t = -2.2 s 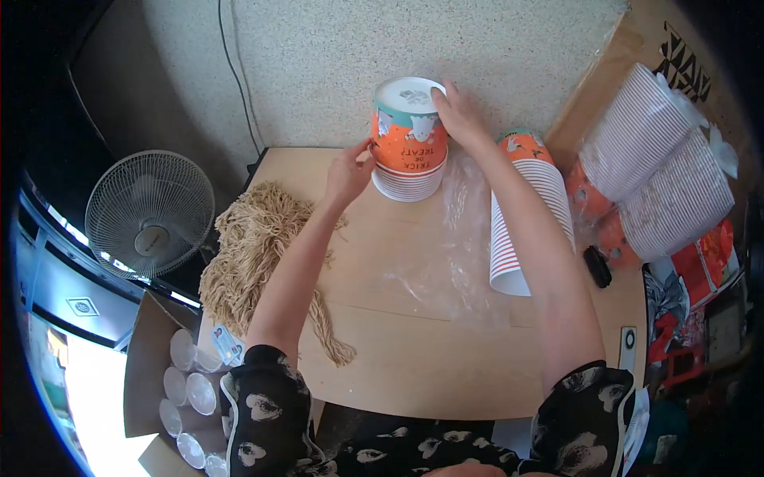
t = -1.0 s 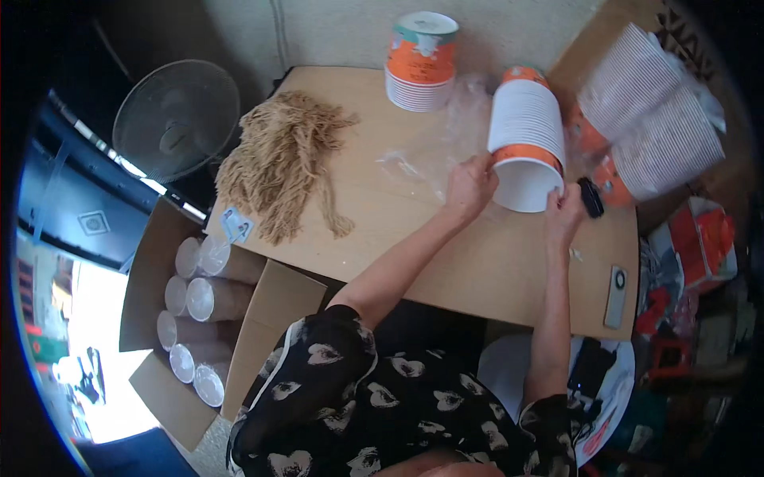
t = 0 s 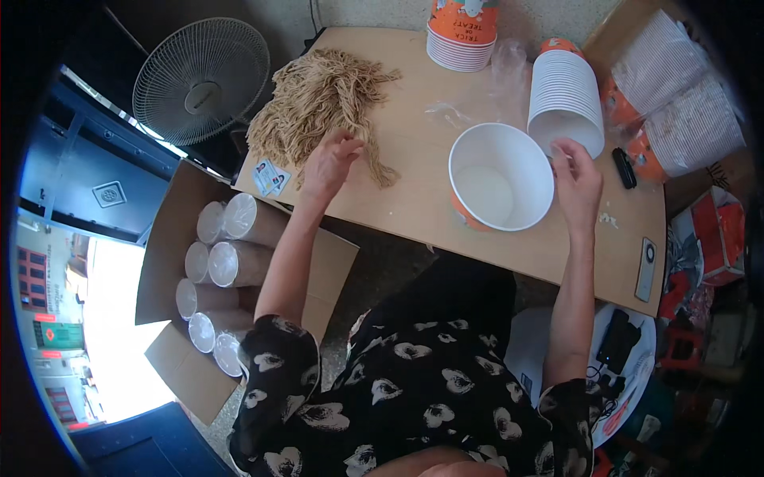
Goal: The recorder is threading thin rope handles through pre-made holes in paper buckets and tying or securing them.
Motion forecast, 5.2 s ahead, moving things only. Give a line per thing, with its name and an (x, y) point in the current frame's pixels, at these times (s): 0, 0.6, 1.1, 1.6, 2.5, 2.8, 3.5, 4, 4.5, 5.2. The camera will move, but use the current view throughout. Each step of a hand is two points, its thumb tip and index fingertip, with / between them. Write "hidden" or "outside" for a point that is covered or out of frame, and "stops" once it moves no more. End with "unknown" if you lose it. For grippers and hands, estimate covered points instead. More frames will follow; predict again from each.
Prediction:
orange Halloween paper bucket: (499, 179) (499, 179) (499, 179) (499, 179) (487, 167) (484, 168) (489, 180) (498, 189) stops
thin tan rope strand: hidden (370, 208) (462, 271) (551, 276) (459, 225) (460, 225) (467, 232) (476, 242) (486, 258) (470, 249)
left hand: (357, 155)/(358, 147) (375, 209)/(374, 205) (463, 285)/(462, 276) (456, 202)/(459, 184) (499, 128)/(487, 121) (499, 129)/(482, 120) (499, 133)/(508, 126) (496, 129)/(481, 118) (496, 297)/(505, 294) (487, 283)/(493, 271)
right hand: (550, 152)/(552, 145) (462, 293)/(457, 289) (473, 280)/(467, 269) (537, 270)/(538, 257) (512, 217)/(511, 205) (508, 224)/(510, 214) (516, 238)/(519, 230) (527, 239)/(530, 226) (526, 297)/(523, 288) (496, 308)/(505, 283)

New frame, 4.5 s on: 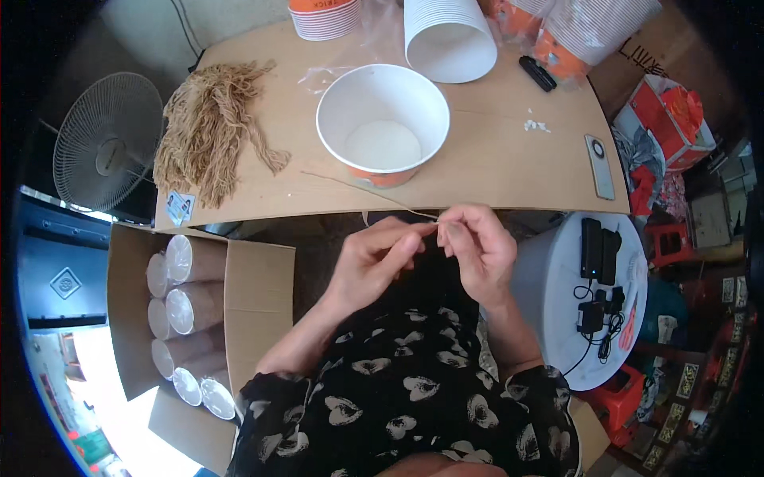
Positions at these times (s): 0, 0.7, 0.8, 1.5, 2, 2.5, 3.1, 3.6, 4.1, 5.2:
orange Halloween paper bucket: (383, 124) (383, 124) (383, 124) (383, 124) (381, 125) (378, 127) (378, 124) (378, 121) (371, 105) (370, 111)
thin tan rope strand: (384, 198) (378, 201) (378, 201) (380, 203) (397, 209) (399, 205) (389, 201) (394, 203) (432, 151) (456, 144)
left hand: (416, 239)/(429, 233) (409, 230)/(412, 215) (410, 231)/(412, 216) (415, 241)/(414, 238) (364, 180)/(366, 156) (367, 183)/(371, 166) (385, 159)/(393, 150) (398, 151)/(394, 154) (430, 129)/(422, 138) (439, 133)/(444, 142)
right hand: (450, 226)/(444, 217) (431, 254)/(433, 224) (430, 252)/(432, 223) (424, 246)/(428, 241) (414, 210)/(422, 210) (405, 195)/(410, 196) (401, 183)/(410, 184) (410, 179)/(414, 175) (432, 160)/(429, 153) (467, 145)/(463, 145)

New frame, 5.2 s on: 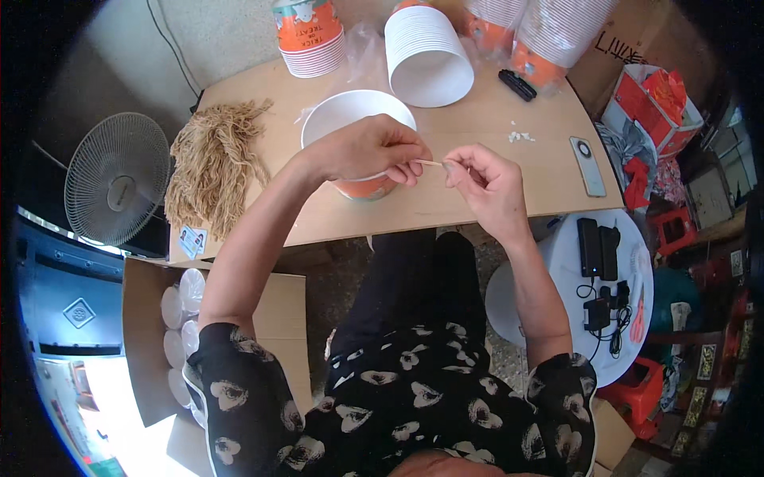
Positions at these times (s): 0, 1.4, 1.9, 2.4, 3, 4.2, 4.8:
thin tan rope strand: (439, 165) (439, 157) (438, 157) (440, 153) (428, 155) (427, 162) (427, 162)
left hand: (422, 156)/(429, 164) (414, 159)/(423, 162) (417, 151)/(420, 164) (420, 163)/(424, 158) (420, 158)/(427, 144) (417, 158)/(418, 162) (419, 160)/(421, 161)
right hand: (449, 164)/(445, 164) (453, 154)/(447, 146) (454, 151)/(446, 145) (451, 150)/(445, 144) (435, 146)/(432, 150) (433, 168)/(436, 153) (431, 162)/(429, 152)

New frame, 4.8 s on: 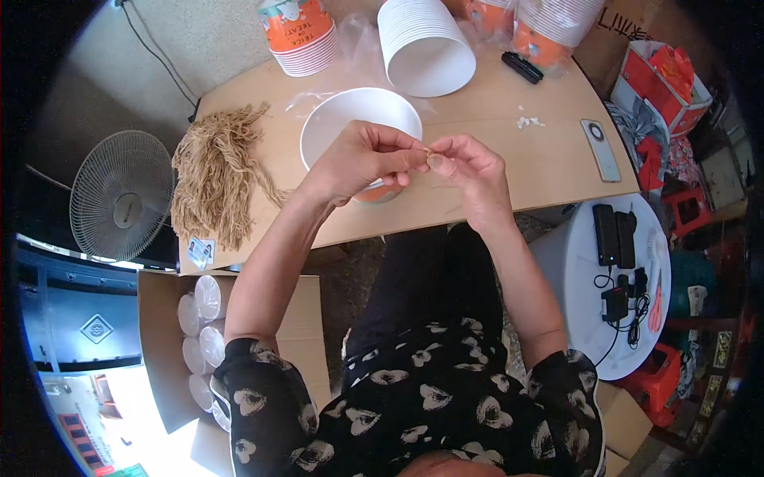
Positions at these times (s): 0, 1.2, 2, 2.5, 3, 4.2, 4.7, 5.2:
thin tan rope strand: (431, 159) (430, 164) (436, 177) (434, 173) (440, 180) (436, 180) (441, 176) (454, 173)
left hand: (421, 158)/(424, 158) (419, 153)/(424, 162) (424, 171)/(427, 169) (423, 165)/(430, 167) (425, 175)/(430, 172) (427, 176)/(428, 176) (423, 162)/(426, 163) (427, 167)/(430, 171)
right hand: (435, 158)/(433, 147) (435, 163)/(434, 153) (438, 172)/(437, 161) (438, 174)/(438, 163) (440, 176)/(440, 163) (435, 180)/(437, 164) (450, 176)/(443, 185) (471, 169)/(465, 178)

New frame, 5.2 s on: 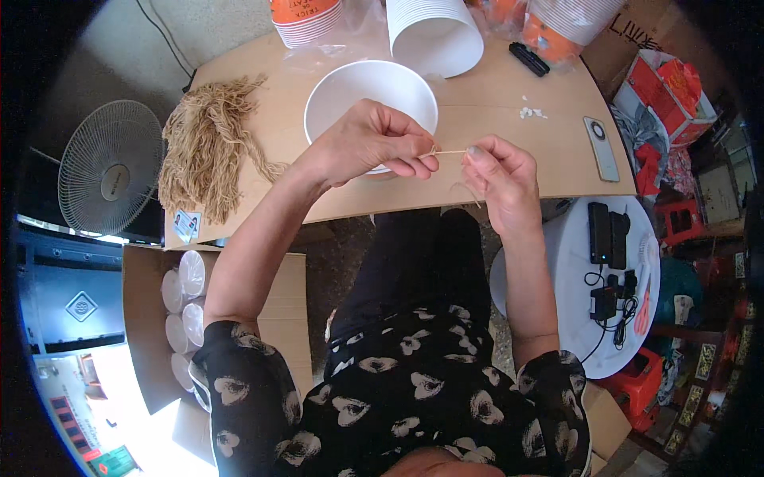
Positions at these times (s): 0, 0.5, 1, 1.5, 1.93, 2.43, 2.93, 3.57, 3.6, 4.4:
thin tan rope strand: (455, 153) (452, 155) (450, 158) (453, 152) (462, 162) (466, 170) (464, 167) (467, 169) (467, 169) (460, 169)
left hand: (428, 145)/(430, 149) (430, 133)/(428, 147) (433, 130)/(432, 143) (439, 138)/(440, 144) (436, 132)/(441, 136) (441, 136)/(446, 138) (438, 135)/(437, 125) (436, 157)/(433, 126) (435, 159)/(433, 126) (433, 163)/(434, 128)
right hand: (473, 150)/(466, 159) (456, 159)/(456, 156) (455, 163)/(455, 162) (449, 144)/(442, 145) (460, 141)/(449, 141) (452, 143)/(444, 138) (456, 138)/(441, 141) (456, 145)/(445, 142) (458, 144)/(447, 142) (450, 157)/(445, 148)

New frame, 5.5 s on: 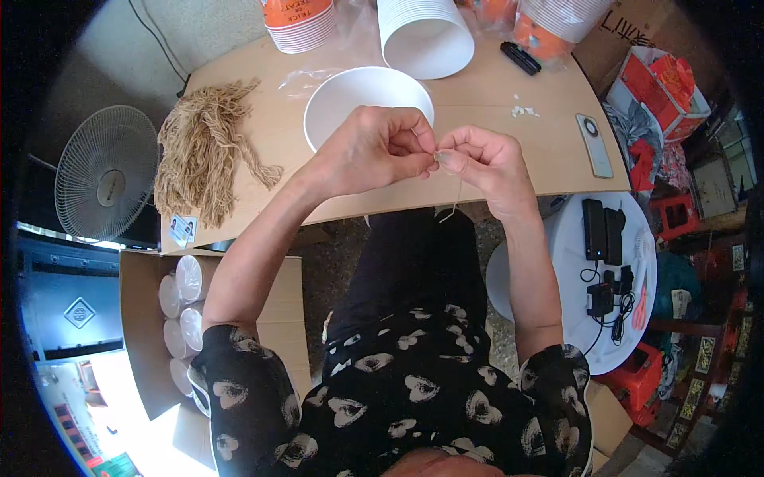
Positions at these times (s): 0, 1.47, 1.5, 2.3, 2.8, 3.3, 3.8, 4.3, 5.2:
orange Halloween paper bucket: (369, 123) (369, 123) (369, 123) (399, 129) (368, 123) (375, 119) (375, 119) (348, 125) (380, 112)
thin tan rope strand: (455, 171) (458, 178) (459, 178) (435, 206) (408, 204) (423, 197) (393, 201) (260, 196) (315, 124)
left hand: (428, 165)/(427, 156) (424, 172)/(425, 164) (421, 171)/(422, 164) (324, 147)/(343, 133) (348, 81)/(367, 73) (420, 279)/(433, 239) (384, 283)/(380, 279) (219, 267)/(212, 267) (331, 182)/(327, 174)
right hand: (443, 156)/(438, 150) (471, 184)/(475, 189) (475, 187)/(479, 192) (511, 254)/(510, 254) (472, 285)/(466, 282) (425, 262)/(423, 262) (493, 137)/(471, 111) (400, 155)/(392, 147) (396, 148)/(383, 135)

